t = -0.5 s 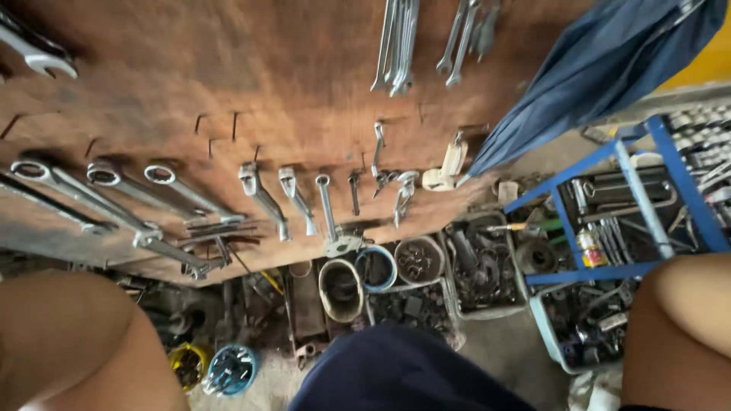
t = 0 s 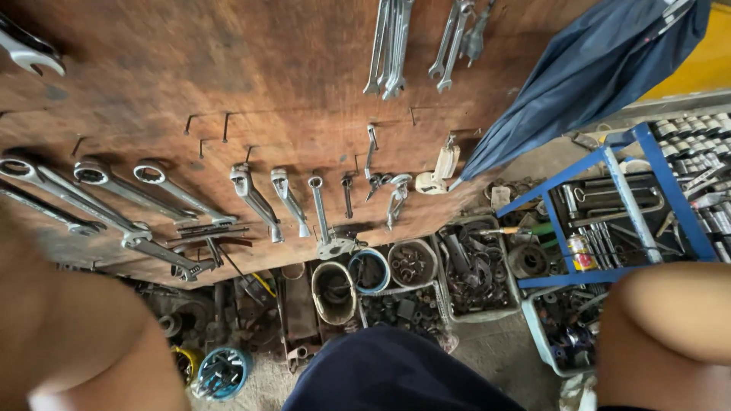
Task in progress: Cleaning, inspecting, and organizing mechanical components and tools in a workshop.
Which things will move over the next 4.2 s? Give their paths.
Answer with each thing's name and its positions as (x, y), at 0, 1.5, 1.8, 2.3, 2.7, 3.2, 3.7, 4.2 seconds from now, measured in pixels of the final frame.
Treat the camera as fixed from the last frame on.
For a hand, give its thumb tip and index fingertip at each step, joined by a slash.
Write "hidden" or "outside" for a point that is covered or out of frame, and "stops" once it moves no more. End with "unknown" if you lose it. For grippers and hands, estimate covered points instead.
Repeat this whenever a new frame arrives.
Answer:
small silver combination wrench: hidden (387, 160) (353, 205) (360, 244) (393, 247) (417, 248) stops
green scouring pad: hidden (407, 187) (394, 218) (350, 230) (385, 234) (413, 221) (421, 225) (421, 232)
left hand: (226, 90)/(203, 37) (384, 167)/(387, 156) (347, 216)/(356, 217) (354, 246)/(363, 236) (387, 252)/(394, 251) (408, 257)/(414, 256) (413, 250)/(422, 246) (411, 246)/(419, 239)
right hand: (643, 89)/(634, 81) (385, 184)/(381, 176) (382, 229)/(377, 216) (368, 252)/(351, 235) (407, 252)/(392, 242) (425, 238)/(417, 235) (434, 240)/(425, 238) (432, 240)/(429, 236)

